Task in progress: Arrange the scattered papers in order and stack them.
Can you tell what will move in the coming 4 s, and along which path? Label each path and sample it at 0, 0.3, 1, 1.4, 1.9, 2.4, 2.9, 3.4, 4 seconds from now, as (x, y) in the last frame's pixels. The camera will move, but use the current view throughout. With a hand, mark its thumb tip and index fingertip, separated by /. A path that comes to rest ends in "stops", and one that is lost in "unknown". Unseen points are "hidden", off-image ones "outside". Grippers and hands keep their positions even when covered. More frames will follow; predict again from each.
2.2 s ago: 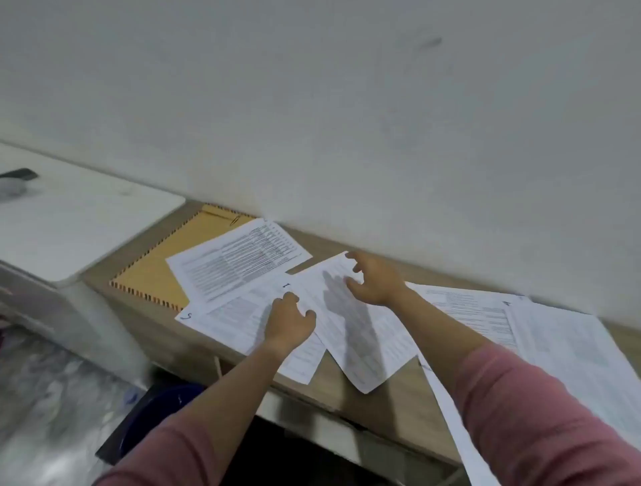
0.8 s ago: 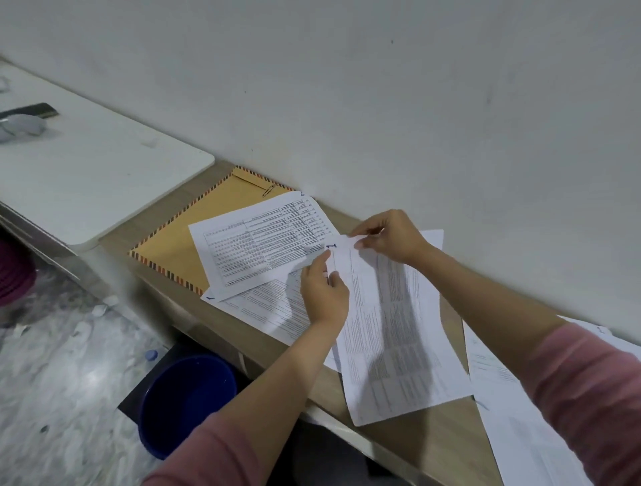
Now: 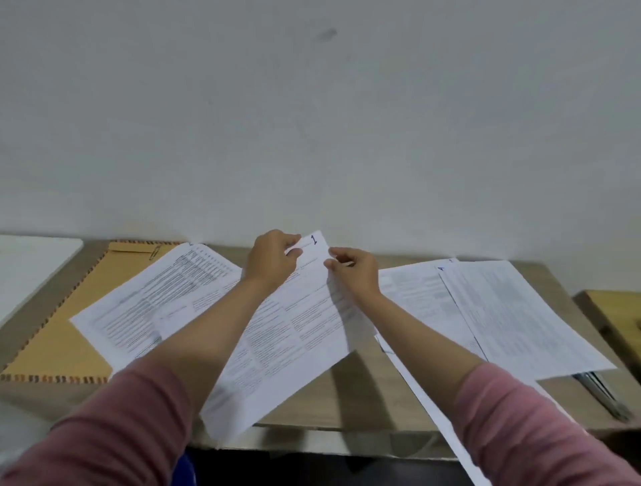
printed sheet numbered 1: (275, 336) (283, 359) (315, 358) (327, 345) (328, 332) (343, 325) (370, 309) (378, 305) (377, 311)
printed sheet numbered 2: (419, 296) (419, 296) (419, 296) (434, 312) (440, 328) (437, 306) (443, 268) hidden hidden
left hand: (298, 248)/(296, 235) (307, 280)/(308, 270) (349, 294)/(352, 287) (356, 287)/(357, 280) (364, 272)/(365, 266) (376, 263)/(378, 258) (383, 244)/(385, 237) (388, 241)/(386, 233) (386, 247)/(387, 239)
right hand: (326, 261)/(330, 251) (335, 295)/(338, 287) (441, 271)/(442, 265) (452, 265)/(453, 265) (454, 265)/(452, 262) (433, 242)/(431, 239) (411, 227)/(413, 223) (411, 234)/(411, 229) (408, 234)/(408, 228)

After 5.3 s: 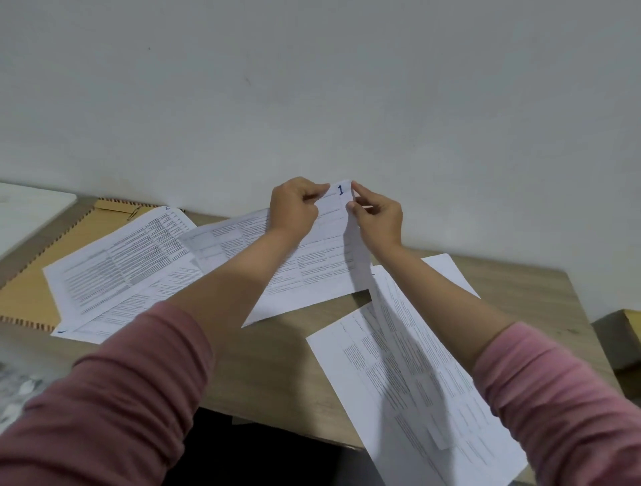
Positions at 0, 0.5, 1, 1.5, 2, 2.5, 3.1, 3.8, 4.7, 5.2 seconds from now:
printed sheet numbered 1: (295, 263) (268, 248) (242, 249) (257, 340) (297, 362) (312, 380) (316, 380) (316, 398) (352, 367) (359, 368)
printed sheet numbered 3: (401, 401) (401, 401) (401, 401) (401, 401) (432, 439) (459, 455) (528, 475) (469, 379) hidden hidden
left hand: (312, 203)/(326, 187) (293, 183)/(303, 169) (275, 168)/(284, 157) (332, 286)/(346, 282) (368, 326)/(382, 324) (390, 342)/(403, 338) (404, 342)/(424, 337) (400, 320)/(417, 308) (411, 307)/(423, 304) (418, 302)/(429, 298)
right hand: (352, 204)/(355, 185) (334, 193)/(335, 171) (313, 183)/(316, 162) (363, 324)/(376, 308) (486, 451)/(504, 455) outside outside (448, 416)/(467, 388) (439, 356)/(453, 341) (448, 346)/(460, 328)

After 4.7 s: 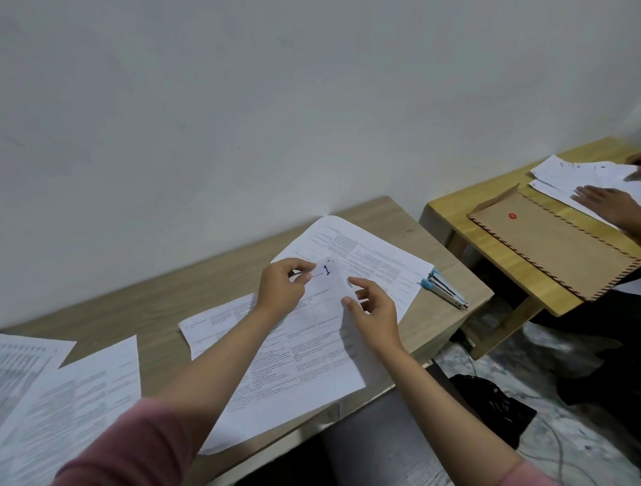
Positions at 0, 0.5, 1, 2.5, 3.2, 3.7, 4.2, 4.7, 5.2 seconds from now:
printed sheet numbered 1: (290, 351) (297, 348) (277, 361) (242, 310) (269, 307) (270, 339) (276, 331) (276, 328) (196, 348)
printed sheet numbered 4: (361, 261) (361, 261) (361, 261) (313, 208) (263, 199) hidden hidden hidden hidden
left hand: (308, 275)/(315, 267) (310, 268)/(316, 260) (282, 277)/(292, 268) (225, 241)/(234, 230) (254, 229)/(261, 218) (269, 249)/(274, 247) (265, 244)/(274, 239) (262, 244)/(268, 238) (134, 260)/(131, 254)
right hand: (345, 296)/(347, 279) (347, 285)/(347, 268) (322, 289)/(319, 275) (277, 152)/(281, 148) (286, 223)/(289, 209) (302, 248)/(305, 234) (303, 240)/(303, 224) (293, 239)/(293, 218) (156, 235)/(143, 209)

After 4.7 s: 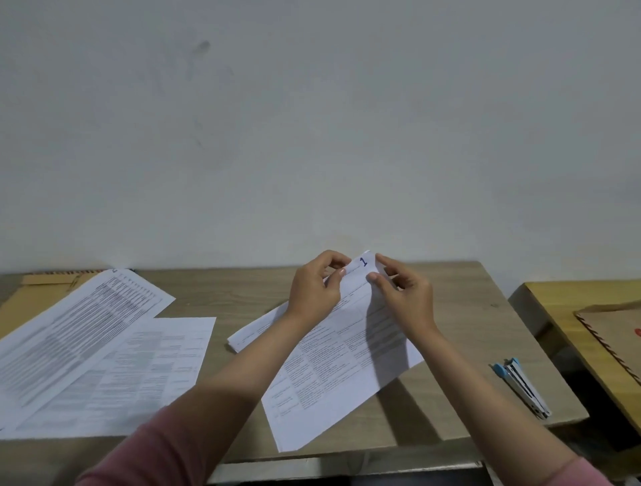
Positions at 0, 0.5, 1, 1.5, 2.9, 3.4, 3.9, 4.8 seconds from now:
printed sheet numbered 1: (330, 351) (262, 340) (58, 441) outside (43, 454) (102, 445) (141, 439) (187, 374)
printed sheet numbered 5: (125, 381) (125, 381) (125, 381) (125, 381) (236, 366) (260, 367) (276, 370) (253, 292)
printed table sheet numbered 6: (75, 336) (75, 336) (75, 336) (100, 326) (94, 330) stops
left hand: (342, 271)/(349, 267) (243, 252)/(243, 246) (29, 346)/(32, 334) outside (56, 373)/(62, 365) (113, 360)/(119, 351) (146, 345)/(152, 335) (186, 285)/(188, 274)
right hand: (370, 275)/(376, 256) (265, 238)/(263, 215) (67, 325)/(68, 308) (121, 297)/(133, 291) (231, 330)/(237, 312) (231, 325)/(245, 306) (221, 320)/(216, 304) (243, 273)/(244, 262)

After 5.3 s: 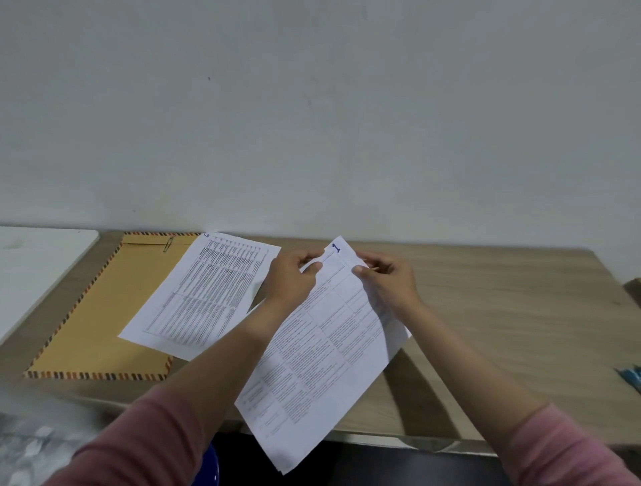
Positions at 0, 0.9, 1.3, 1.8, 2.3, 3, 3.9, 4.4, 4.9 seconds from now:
printed sheet numbered 1: (316, 351) (289, 362) (182, 377) (142, 380) (184, 385) (202, 356) (236, 349) (242, 344) (252, 348)
printed table sheet numbered 6: (205, 293) (205, 293) (205, 293) (226, 280) (256, 290) hidden hidden hidden hidden
left hand: (320, 263)/(325, 251) (280, 273)/(285, 257) (156, 292)/(165, 277) (130, 297)/(139, 284) (187, 299)/(196, 288) (197, 270)/(204, 256) (240, 263)/(246, 249) (246, 260)/(253, 248) (246, 265)/(255, 249)
right hand: (355, 270)/(355, 253) (315, 274)/(309, 255) (223, 261)/(222, 254) (223, 278)/(231, 264) (248, 276)/(253, 260) (240, 273)/(238, 251) (280, 275)/(276, 250) (282, 267)/(278, 242) (293, 273)/(289, 243)

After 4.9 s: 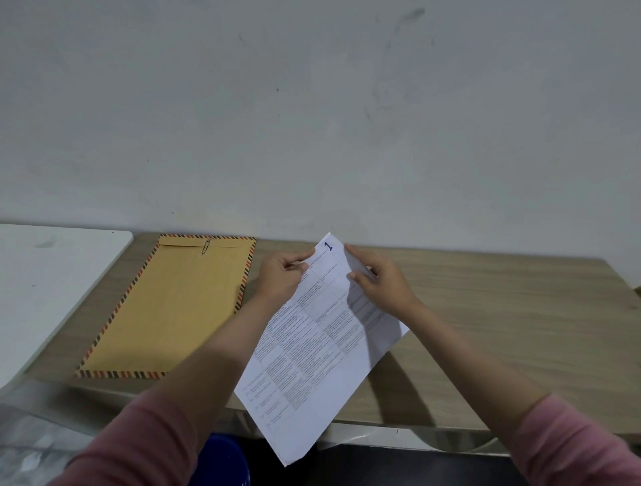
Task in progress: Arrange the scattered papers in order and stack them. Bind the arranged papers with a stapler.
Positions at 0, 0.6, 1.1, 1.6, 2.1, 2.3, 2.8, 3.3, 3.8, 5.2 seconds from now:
printed sheet numbered 1: (312, 346) (328, 342) (348, 339) (369, 342) (472, 349) (511, 358) (541, 362) (549, 361) (546, 356) (542, 351)
left hand: (305, 266)/(312, 251) (292, 270)/(291, 253) (316, 268)/(318, 253) (341, 277)/(344, 251) (458, 275)/(469, 241) (511, 286)/(534, 263) (560, 298)/(586, 291) (563, 300)/(599, 299) (575, 305)/(610, 305) (580, 303)/(607, 304)
right hand: (351, 274)/(346, 245) (379, 302)/(392, 270) (404, 307)/(418, 278) (427, 305)/(457, 286) (541, 327)/(548, 305) (622, 351)/(628, 337) outside outside outside outside/(630, 323)

